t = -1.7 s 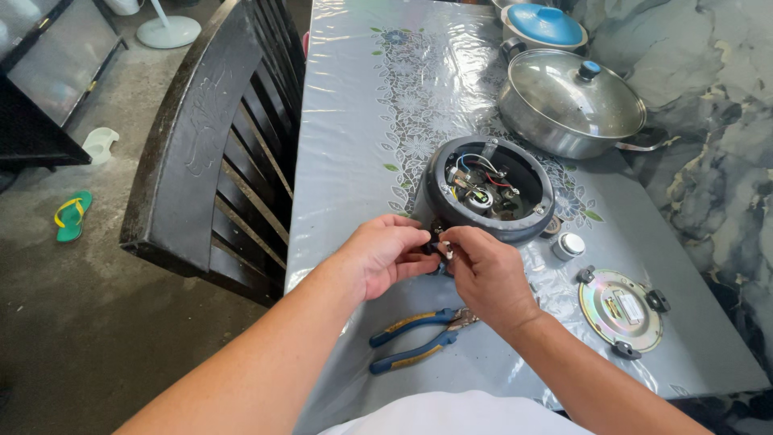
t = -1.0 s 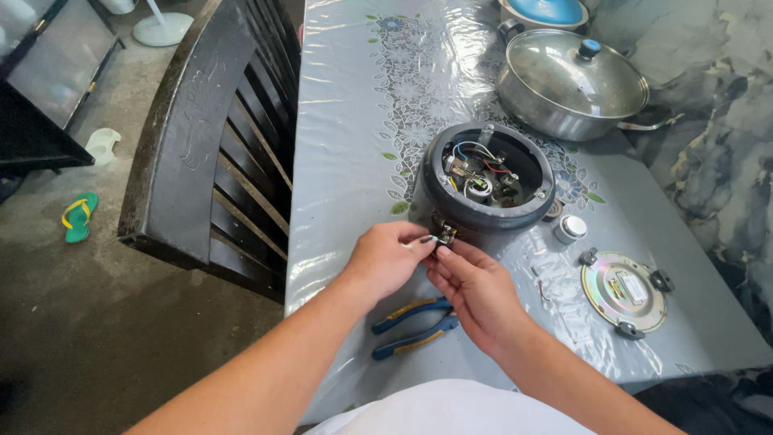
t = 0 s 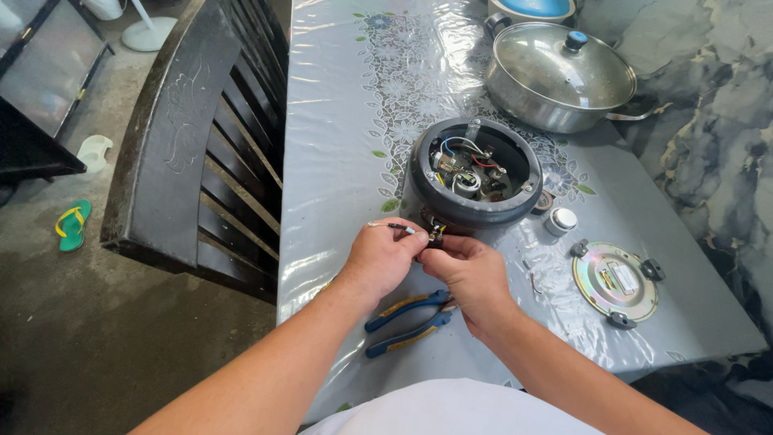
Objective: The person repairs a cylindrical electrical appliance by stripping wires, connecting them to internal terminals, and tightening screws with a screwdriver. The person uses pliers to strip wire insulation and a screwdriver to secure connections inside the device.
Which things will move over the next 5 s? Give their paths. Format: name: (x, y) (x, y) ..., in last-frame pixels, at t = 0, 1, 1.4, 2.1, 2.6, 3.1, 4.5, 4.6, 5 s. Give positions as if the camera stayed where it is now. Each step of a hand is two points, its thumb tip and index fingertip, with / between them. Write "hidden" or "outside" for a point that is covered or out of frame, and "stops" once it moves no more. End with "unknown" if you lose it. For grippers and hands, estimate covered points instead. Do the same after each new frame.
black power socket with wires: (432, 238) (435, 235) (429, 235) (429, 232) (431, 227) (422, 224) (422, 227) (422, 231) (428, 229)
left hand: (423, 235)/(426, 240) (436, 230)/(436, 222) (428, 229)/(425, 232) (424, 240)/(422, 242) (430, 244)/(423, 241) (424, 244)/(418, 240) (430, 240)/(427, 232) stops
right hand: (425, 254)/(431, 241) (424, 248)/(414, 230) (417, 254)/(405, 243) (402, 253)/(397, 239) (402, 254)/(399, 244) (406, 249)/(397, 241) (455, 202)/(440, 197) stops

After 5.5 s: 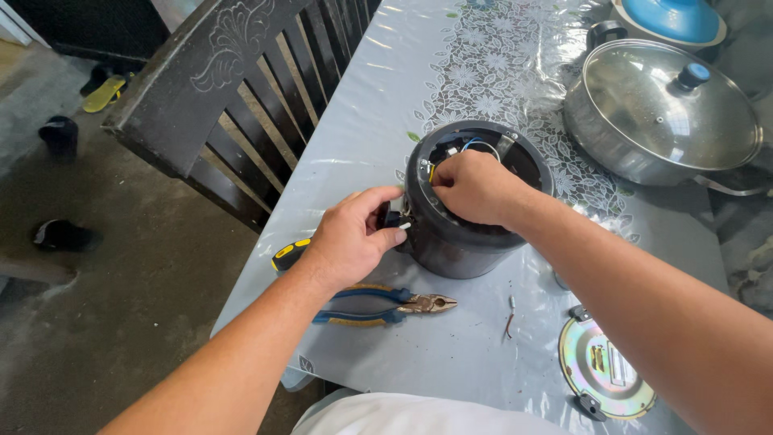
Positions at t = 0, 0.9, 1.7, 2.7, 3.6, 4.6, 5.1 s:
dark cylindrical appliance body: (476, 198) (476, 198) (476, 198) (476, 198) (476, 198) (476, 198) (497, 208)
left hand: (400, 238)/(398, 199) (398, 224)/(396, 210) (401, 216)/(400, 203) (405, 212)/(403, 206) (418, 229)/(415, 207) (418, 238)/(413, 219) (450, 209)/(422, 228)
right hand: (435, 189)/(436, 193) (443, 189)/(457, 193) (463, 208)/(469, 203) (456, 224)/(438, 206) (458, 222)/(444, 208) (452, 211)/(442, 195) (536, 193)/(536, 171)

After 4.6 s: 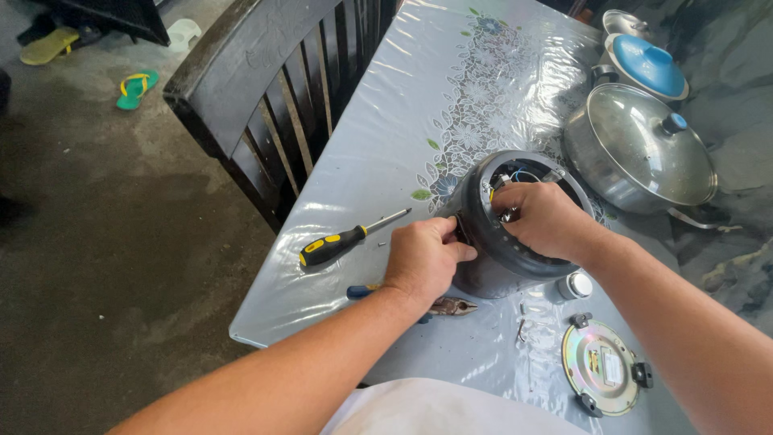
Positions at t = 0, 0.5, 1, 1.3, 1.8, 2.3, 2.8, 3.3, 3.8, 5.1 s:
dark cylindrical appliance body: (517, 221) (539, 229) (538, 227) (539, 227) (535, 227) (536, 226) (536, 230) (538, 230) (542, 231) (543, 224)
left hand: (473, 252)/(465, 233) (505, 227)/(468, 242) (501, 228)/(475, 250) (498, 230)/(474, 254) (500, 228)/(471, 248) (503, 228)/(470, 242) (504, 230)/(469, 244) (505, 230)/(467, 241) (513, 229)/(478, 242) (506, 228)/(487, 248)
right hand: (499, 229)/(488, 213) (582, 222)/(582, 202) (524, 252)/(535, 242) (517, 240)/(516, 227) (522, 237)/(527, 235) (530, 224)/(529, 222) (531, 237)/(519, 211) (528, 237)/(532, 216) (521, 236)/(522, 225) (520, 212)/(521, 195)

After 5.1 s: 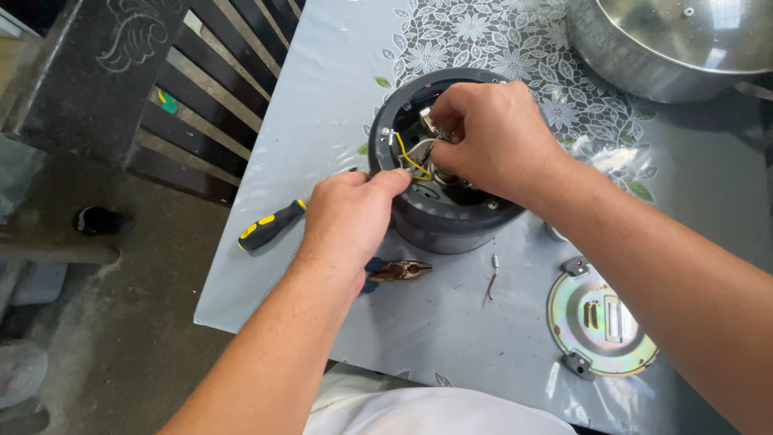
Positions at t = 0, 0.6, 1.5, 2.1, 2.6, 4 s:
dark cylindrical appliance body: (453, 161) (459, 163) (463, 149) (464, 142) stops
left hand: (402, 176)/(395, 203) (406, 177)/(400, 201) (408, 165)/(407, 182) (408, 155)/(413, 173) stops
right hand: (441, 147)/(443, 122) (440, 165)/(435, 147) (436, 150)/(442, 130) (437, 157)/(447, 152) (427, 183)/(418, 169) (430, 181)/(408, 180)

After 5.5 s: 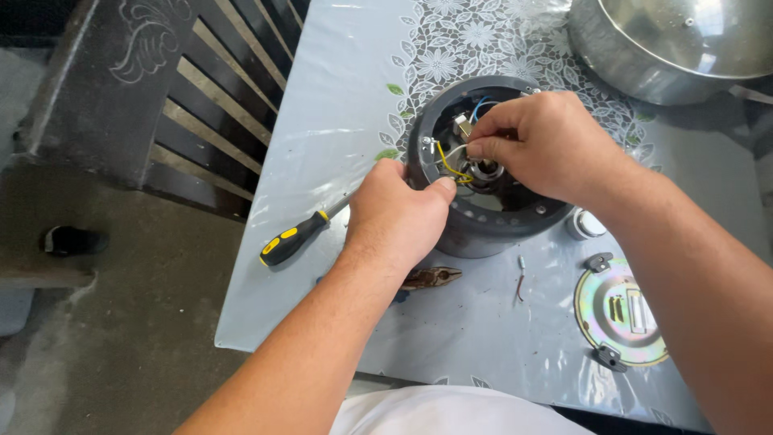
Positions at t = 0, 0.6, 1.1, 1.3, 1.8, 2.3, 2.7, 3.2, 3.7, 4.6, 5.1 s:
left hand: (448, 185)/(417, 179) (445, 184)/(409, 173) (447, 188)/(414, 182) (444, 188)/(412, 182) (445, 191)/(410, 180) (444, 188)/(400, 177) (442, 188)/(398, 175) (442, 188)/(395, 171) stops
right hand: (480, 147)/(480, 134) (472, 194)/(468, 176) (448, 174)/(459, 175) (467, 197)/(454, 172) (469, 197)/(459, 184) (479, 186)/(506, 157) (477, 174)/(487, 160) (473, 188)/(499, 181) (471, 170)/(483, 176) (483, 190)/(486, 178) (493, 173)/(498, 174)

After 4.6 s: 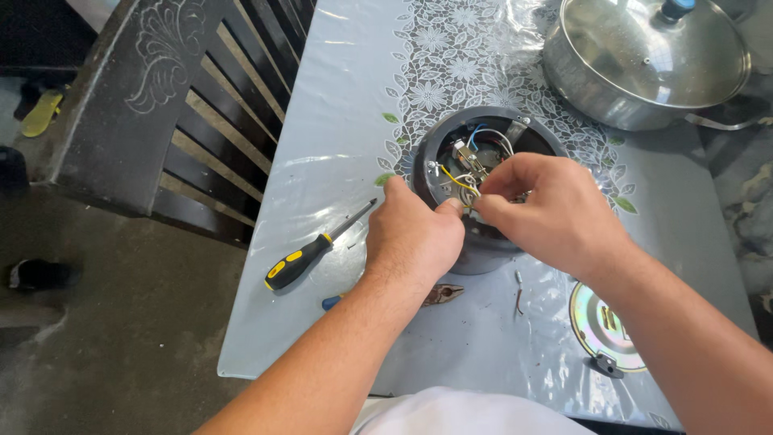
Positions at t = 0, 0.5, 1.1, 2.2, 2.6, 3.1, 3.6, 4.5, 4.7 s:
left hand: (456, 206)/(404, 195) (457, 208)/(403, 193) (461, 207)/(424, 212) (480, 201)/(484, 185) (492, 199)/(486, 183) (495, 204)/(490, 196) (501, 213)/(500, 210) (495, 130)/(500, 120) (392, 150)/(392, 130)
right hand: (491, 206)/(491, 195) (498, 191)/(500, 192) (511, 188)/(513, 188) (509, 190)/(509, 185) (511, 204)/(508, 201) (546, 213)/(595, 176) (547, 215)/(588, 179) (527, 202)/(529, 179) (531, 204)/(533, 174)

